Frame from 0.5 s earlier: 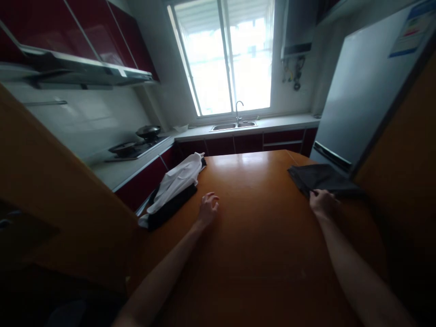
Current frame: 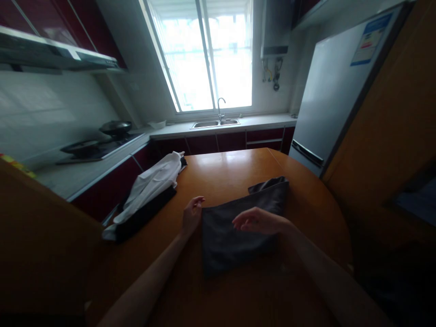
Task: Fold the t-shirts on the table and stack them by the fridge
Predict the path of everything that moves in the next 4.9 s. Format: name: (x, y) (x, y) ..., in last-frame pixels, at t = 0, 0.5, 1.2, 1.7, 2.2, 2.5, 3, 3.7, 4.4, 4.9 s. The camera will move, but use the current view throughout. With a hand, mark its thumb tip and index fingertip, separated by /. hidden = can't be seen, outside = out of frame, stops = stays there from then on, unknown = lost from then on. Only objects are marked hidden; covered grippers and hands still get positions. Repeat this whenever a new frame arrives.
dark grey t-shirt with lettering: (238, 232) (241, 230) (225, 231) (185, 183) (156, 149) (155, 195) stops
left hand: (200, 201)/(204, 198) (217, 214)/(219, 215) (224, 220)/(234, 210) unknown
right hand: (241, 227)/(236, 224) (268, 199)/(265, 192) (235, 221)/(230, 220) (259, 195)/(256, 190) (255, 201)/(251, 195) (249, 206)/(245, 204) (246, 211)/(241, 212) (246, 213)/(239, 208) (242, 214)/(235, 210) (245, 214)/(239, 211)

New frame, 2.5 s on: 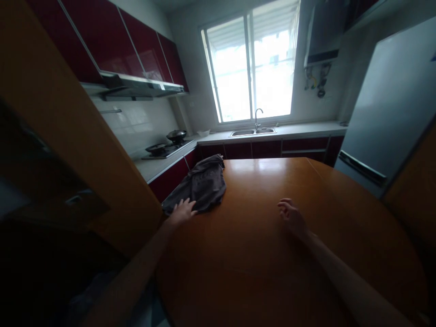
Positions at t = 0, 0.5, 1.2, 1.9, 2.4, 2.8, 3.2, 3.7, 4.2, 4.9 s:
left hand: (200, 208)/(197, 205) (255, 211)/(258, 205) (254, 217)/(260, 210) (254, 219)/(260, 213) stops
right hand: (281, 210)/(277, 207) (277, 214)/(272, 213) (277, 216)/(270, 209) (273, 215)/(267, 210) (276, 216)/(270, 212) (276, 217)/(270, 213) (280, 211)/(275, 209) (281, 211)/(276, 209) (281, 207)/(276, 204) (279, 210)/(274, 208)

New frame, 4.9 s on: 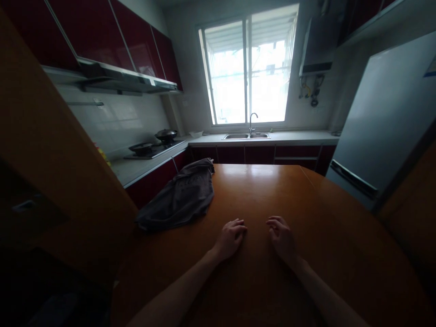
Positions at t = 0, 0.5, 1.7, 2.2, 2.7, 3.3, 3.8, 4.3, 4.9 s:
dark grey t-shirt with lettering: (183, 195) (183, 195) (206, 207) (221, 212) (283, 225) (281, 224) (282, 210) (284, 203) (276, 191)
left hand: (241, 234)/(248, 230) (235, 227)/(241, 221) (217, 213)/(223, 210) (163, 207)/(166, 201) (217, 211)/(215, 200) (183, 214)/(183, 204) (229, 210)/(233, 207) (258, 205)/(258, 195) (253, 193)/(250, 198)
right hand: (271, 228)/(265, 225) (270, 230)/(265, 228) (251, 235)/(249, 222) (283, 223)/(283, 226) (312, 216)/(317, 208) (297, 243)/(298, 229) (301, 215)/(301, 209) (297, 224)/(300, 214) (305, 200)/(303, 198)

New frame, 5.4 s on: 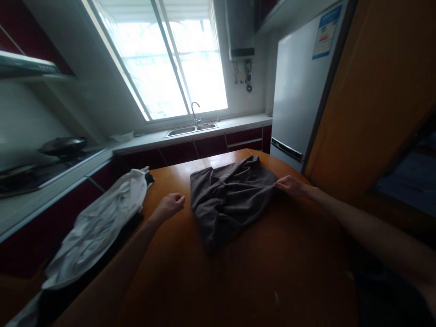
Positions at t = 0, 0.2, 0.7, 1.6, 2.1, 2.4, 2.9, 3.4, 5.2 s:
dark grey t-shirt with lettering: (232, 195) (234, 196) (231, 188) (228, 183) (220, 187) (227, 232) (226, 227) (225, 241) (227, 223)
left hand: (191, 199)/(187, 205) (212, 188)/(211, 183) (209, 184)/(201, 180) (188, 193)/(192, 182) (162, 208)/(157, 209) (135, 288)/(140, 275) (188, 250)/(191, 243) (100, 247)/(97, 234) (190, 179)/(190, 184)
right hand: (274, 183)/(278, 189) (271, 186)/(271, 189) (262, 195)/(261, 185) (245, 199)/(245, 196) (266, 194)/(262, 195) (305, 299)/(290, 289) (256, 241)/(256, 238) (330, 204)/(329, 201) (254, 161)/(257, 163)

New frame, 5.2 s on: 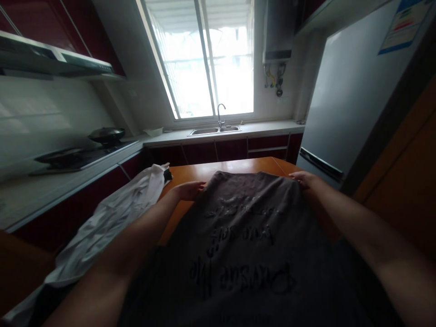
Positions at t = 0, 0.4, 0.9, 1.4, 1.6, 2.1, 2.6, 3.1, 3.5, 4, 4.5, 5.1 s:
dark grey t-shirt with lettering: (245, 250) (245, 248) (244, 245) (243, 242) (240, 240) (242, 240) (238, 232) stops
left hand: (208, 184)/(207, 189) (209, 176)/(208, 172) unknown
right hand: (283, 173)/(287, 177) (283, 170)/(284, 166) unknown

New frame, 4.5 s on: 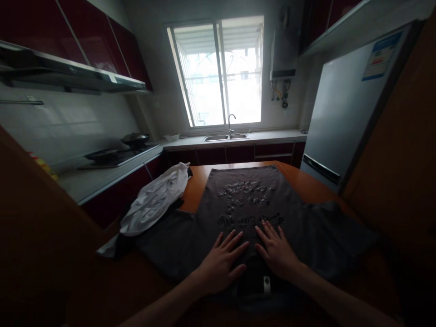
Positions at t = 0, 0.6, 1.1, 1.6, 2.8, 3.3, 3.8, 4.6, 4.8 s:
left hand: (244, 269)/(250, 244) (231, 248)/(232, 229) unknown
right hand: (255, 244)/(255, 227) (255, 243)/(255, 226) (262, 237)/(264, 221) (260, 241)/(259, 224) (266, 238)/(261, 225) (272, 230)/(269, 234) (283, 228)/(290, 240) (302, 309)/(310, 311) (291, 288)/(302, 295)

